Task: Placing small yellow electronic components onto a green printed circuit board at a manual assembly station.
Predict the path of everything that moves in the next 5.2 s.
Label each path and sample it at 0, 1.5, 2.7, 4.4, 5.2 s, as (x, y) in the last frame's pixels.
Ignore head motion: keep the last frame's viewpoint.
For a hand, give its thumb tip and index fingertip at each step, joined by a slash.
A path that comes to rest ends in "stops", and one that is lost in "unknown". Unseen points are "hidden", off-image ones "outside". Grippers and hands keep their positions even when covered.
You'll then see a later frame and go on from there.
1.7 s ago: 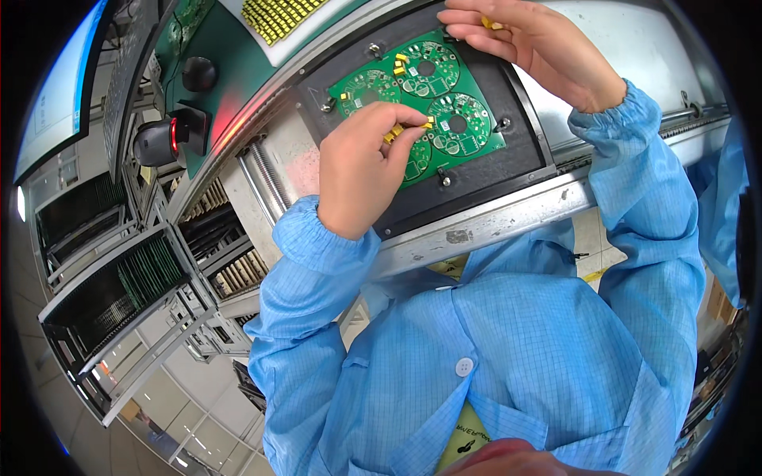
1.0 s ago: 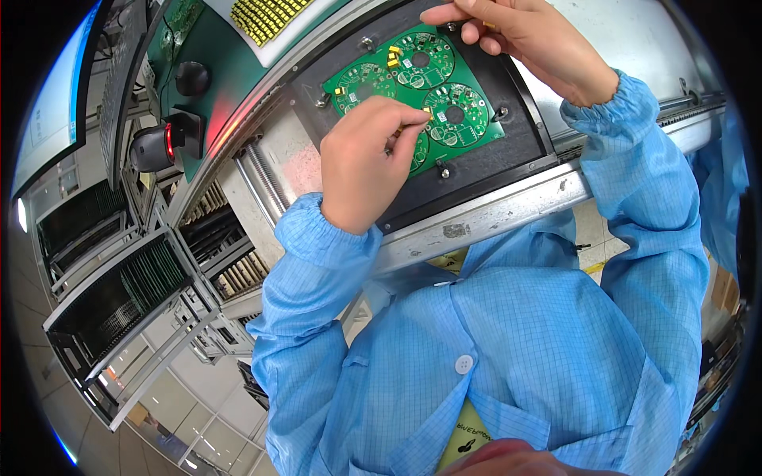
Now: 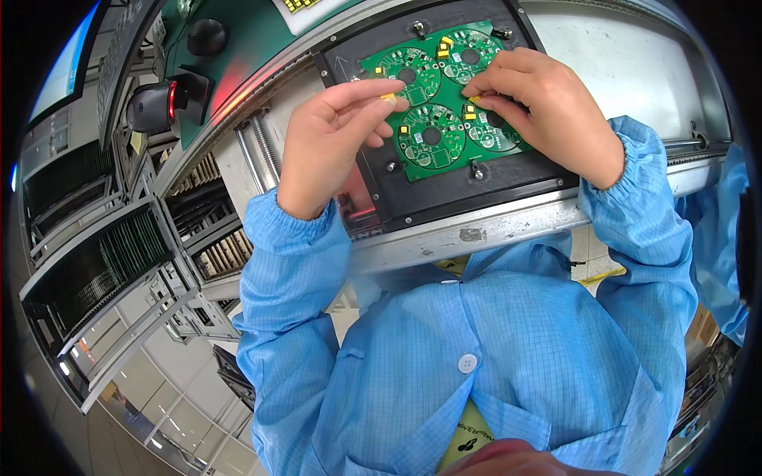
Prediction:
yellow box capacitor: (475, 99) (498, 94) stops
yellow box capacitor: (388, 99) (391, 71) (413, 60) stops
yellow box capacitor: hidden hidden (403, 56) (418, 47) (418, 47)
yellow box capacitor: hidden hidden (333, 95) (431, 117) (439, 115)
left hand: (389, 105)/(396, 89) (383, 77)/(380, 72) (358, 100)/(351, 67) (420, 132)/(424, 124) (423, 133)/(433, 126)
right hand: (484, 101)/(475, 89) (513, 33)/(489, 21) (417, 58)/(408, 51) outside (460, 107)/(446, 94)

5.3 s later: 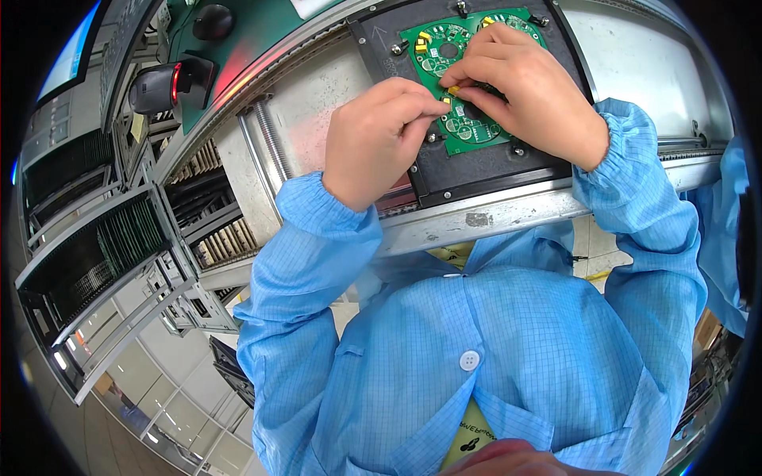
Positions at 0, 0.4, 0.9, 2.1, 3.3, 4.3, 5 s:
black board carrier fixture: hidden hidden hidden hidden (254, 416) (228, 353) (301, 159)
left hand: (430, 115)/(441, 108) (435, 117)/(446, 110) (438, 113)/(447, 106) (364, 93)/(359, 78) (326, 259)/(317, 258) (272, 356)/(245, 341) (271, 193)/(228, 179)
right hand: (468, 92)/(455, 79) (470, 93)/(458, 78) (469, 93)/(458, 80) (424, 251)/(396, 200) (438, 136)/(424, 117) (430, 143)/(434, 141) (414, 130)/(402, 108)

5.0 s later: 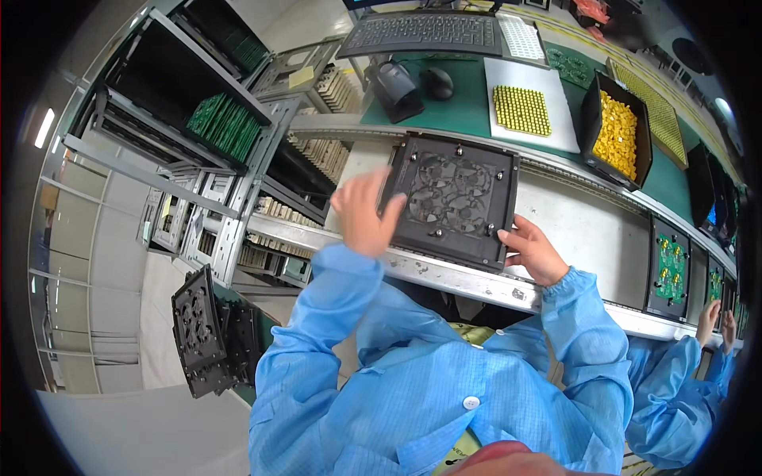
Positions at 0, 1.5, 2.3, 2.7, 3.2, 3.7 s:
green circuit board panel: hidden (425, 157) (430, 114) (410, 120) (475, 192) (446, 137)
left hand: (398, 205)/(387, 173) (382, 173)/(383, 168) (397, 136)/(396, 137) (386, 154)/(389, 149) (420, 187)/(417, 186) (402, 131)/(398, 123)
right hand: (499, 232)/(493, 219) (515, 250)/(519, 223) (520, 253)/(519, 220) (519, 255)/(516, 223) (548, 204)/(536, 190) (481, 144)/(473, 138)

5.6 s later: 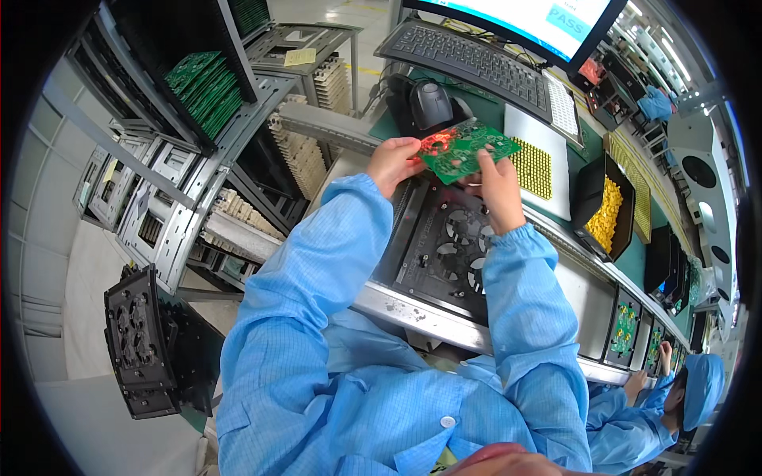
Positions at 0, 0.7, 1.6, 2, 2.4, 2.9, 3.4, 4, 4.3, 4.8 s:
green circuit board panel: (467, 150) (469, 255) (466, 249) (474, 256) stops
left hand: (419, 138)/(415, 137) (455, 210)/(438, 162) (443, 216)/(439, 180) (443, 209)/(444, 206) (472, 220)/(485, 200) (475, 228)/(485, 217) (458, 290)/(469, 282) (426, 269)/(439, 256) (434, 268)/(435, 263) (449, 220)/(450, 209)
right hand: (482, 151)/(475, 150) (477, 224)/(499, 204) (458, 276)/(479, 230) (468, 267)/(489, 229) (511, 239)/(515, 235) (513, 247)/(519, 235) (498, 294)/(506, 285) (509, 290)/(512, 285) (511, 288)/(512, 282) (507, 297)/(508, 293)

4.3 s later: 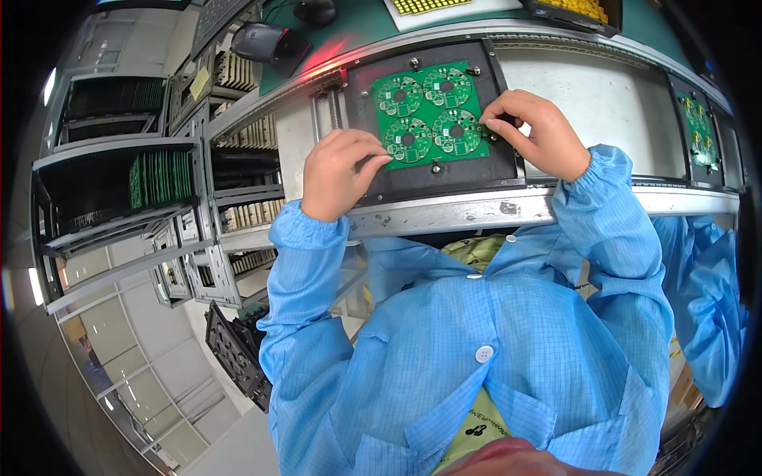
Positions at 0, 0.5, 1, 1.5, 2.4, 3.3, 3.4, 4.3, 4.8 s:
small yellow and black inductor: hidden hidden hidden hidden (435, 83) (443, 77) (442, 78) (424, 75) (414, 74)
small yellow and black inductor: hidden hidden hidden hidden (507, 51) (500, 53) (498, 52) (498, 55) (471, 120)
left hand: (387, 160)/(381, 155) (373, 103)/(365, 93) (376, 80)/(371, 75) (418, 23)/(419, 18) (431, 87)/(434, 79) (431, 83)/(440, 76) (435, 82)/(441, 77) (430, 87)/(445, 81) (411, 81)/(411, 72)
right hand: (495, 128)/(492, 121) (498, 142)/(495, 137) (485, 135)/(493, 129) (481, 16)/(463, 3) (515, 42)/(508, 43) (506, 48)/(494, 43) (506, 48)/(494, 44) (502, 58)/(492, 50) (477, 123)/(473, 114)

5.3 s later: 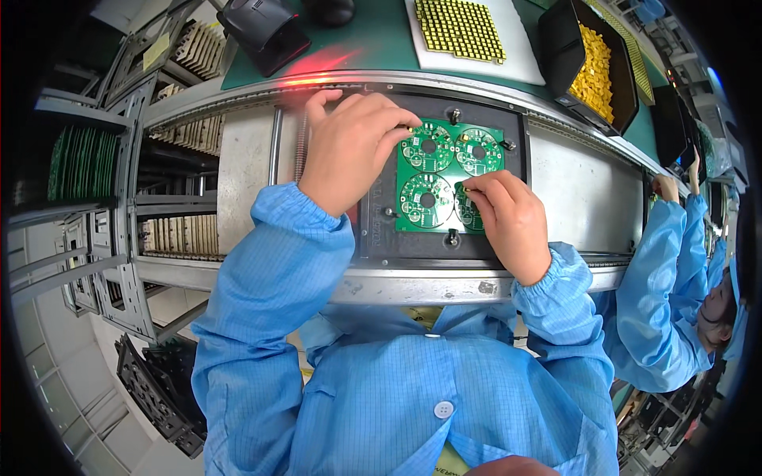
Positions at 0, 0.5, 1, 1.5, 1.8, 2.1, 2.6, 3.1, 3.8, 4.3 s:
small yellow and black inductor: (410, 130) (411, 126) (406, 120) (416, 132) (419, 133) (422, 134) stops
left hand: (406, 131)/(410, 126) (407, 131)/(416, 122) (400, 127)/(405, 120) (410, 135)/(414, 129) (408, 137)/(414, 130) (411, 137)/(419, 134) (396, 144)/(407, 99) (399, 199)/(390, 148) (403, 198)/(393, 148) (390, 188)/(382, 143)
right hand: (474, 195)/(472, 187) (475, 197)/(473, 188) (502, 71)/(502, 64) (506, 83)/(511, 79) (509, 85)/(509, 75) (517, 97)/(516, 89) (481, 119)/(495, 104) (453, 213)/(451, 189) (460, 204)/(460, 185) (457, 197)/(455, 171)

